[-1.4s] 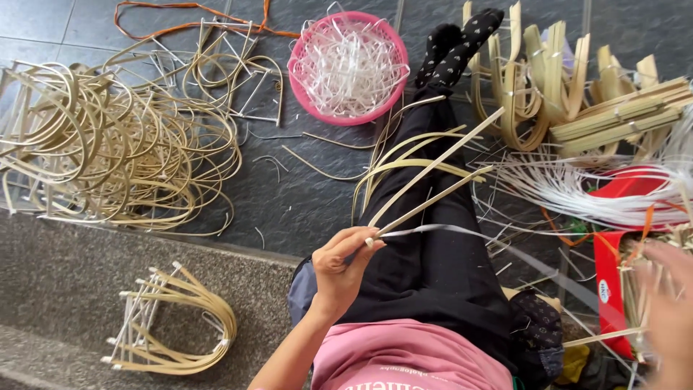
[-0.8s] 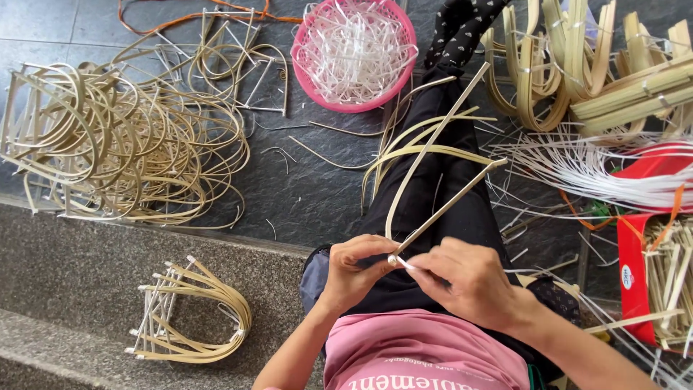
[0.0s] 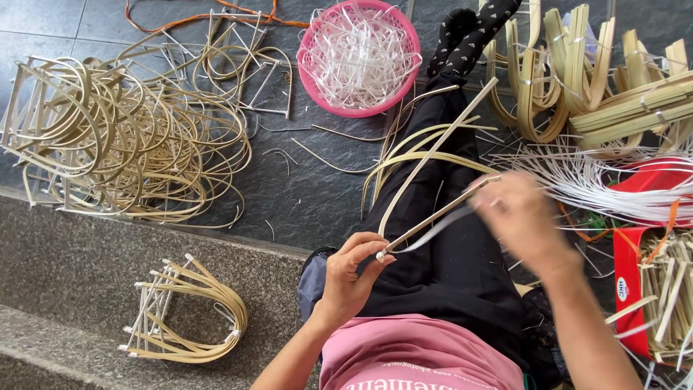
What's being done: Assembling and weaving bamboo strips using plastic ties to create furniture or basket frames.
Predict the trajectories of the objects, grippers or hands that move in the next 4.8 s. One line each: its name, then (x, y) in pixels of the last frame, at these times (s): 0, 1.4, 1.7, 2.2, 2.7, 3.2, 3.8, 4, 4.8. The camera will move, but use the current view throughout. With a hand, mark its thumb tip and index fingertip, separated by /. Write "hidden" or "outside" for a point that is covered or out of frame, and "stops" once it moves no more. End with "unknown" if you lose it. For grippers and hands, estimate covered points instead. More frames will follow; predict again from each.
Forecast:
bamboo frame of curved strip and crossbar: (417, 229) (390, 214) (384, 210) (410, 227) (382, 212) (400, 223) (434, 205) (439, 189) (450, 208)
white plastic tie strip: (442, 225) (399, 245) (395, 230) (454, 228) (396, 227) (445, 211) (458, 203) (421, 221) (453, 263)
left hand: (391, 259)/(387, 245) (395, 260)/(391, 245) (395, 257)/(393, 243) (390, 253)/(383, 237) (397, 256)/(391, 240) (368, 240)/(364, 233) (400, 229)/(404, 220) (406, 216)/(410, 195) (406, 233)/(416, 218)
right hand: (470, 206)/(472, 196) (399, 244)/(402, 239) (395, 223)/(401, 222) (411, 251)/(403, 240) (395, 220)/(400, 219) (463, 209)/(458, 195) (423, 233)/(418, 212) (432, 245)/(425, 232) (485, 308)/(475, 298)

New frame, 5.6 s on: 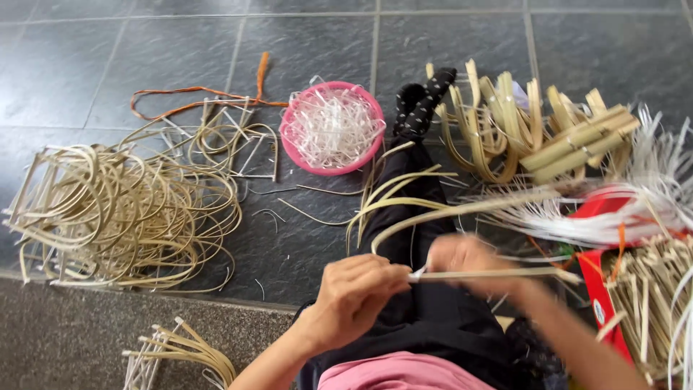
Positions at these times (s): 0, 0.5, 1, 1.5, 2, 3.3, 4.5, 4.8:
bamboo frame of curved strip and crossbar: (439, 275) (434, 266) (434, 264) (430, 257) (427, 273) (426, 229) (439, 248) (465, 292)
white plastic tie strip: (420, 272) (502, 249) (522, 277) (423, 286) (483, 251) (432, 246) (425, 295) (453, 251)
left hand: (400, 287)/(403, 272) (398, 281)/(402, 267) (397, 277)/(401, 265) (391, 272)/(397, 260) (385, 283)/(390, 272) (402, 250)/(404, 240) (407, 268)/(420, 248) (438, 292)/(428, 282)
right hand: (437, 259)/(439, 278) (439, 279)/(441, 292) (438, 289)/(441, 307) (436, 311)/(441, 325) (432, 299)/(431, 312) (439, 271)/(437, 240) (447, 337)/(442, 333) (467, 220)/(463, 224)

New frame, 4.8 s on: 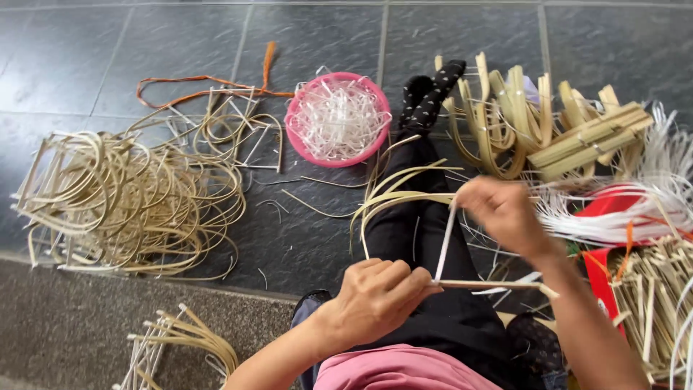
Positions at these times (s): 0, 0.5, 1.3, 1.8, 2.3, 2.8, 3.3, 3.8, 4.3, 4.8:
bamboo frame of curved strip and crossbar: (457, 284) (452, 283) (437, 263) (452, 275) (449, 282) (443, 272) (429, 252) (418, 253) (393, 237) (388, 263)
white plastic tie strip: (446, 241) (442, 246) (455, 249) (458, 236) (457, 237) (444, 240) (427, 256) (429, 265) (395, 283) (399, 275)
left hand: (430, 284)/(419, 275) (427, 284)/(412, 278) (420, 271)/(409, 263) (426, 277)/(411, 267) (426, 281)/(410, 276) (420, 277)/(406, 269) (411, 265)/(395, 262) (400, 264)/(386, 258) (363, 255)/(378, 223) (373, 273)/(380, 258)
right hand: (459, 208)/(456, 213) (456, 220)/(451, 227) (477, 250)/(467, 254) (480, 212)/(470, 224) (473, 210)/(467, 221) (453, 224)/(454, 239) (444, 268)/(444, 279) (438, 274)/(437, 288) (414, 317)/(410, 317) (406, 271)/(406, 280)

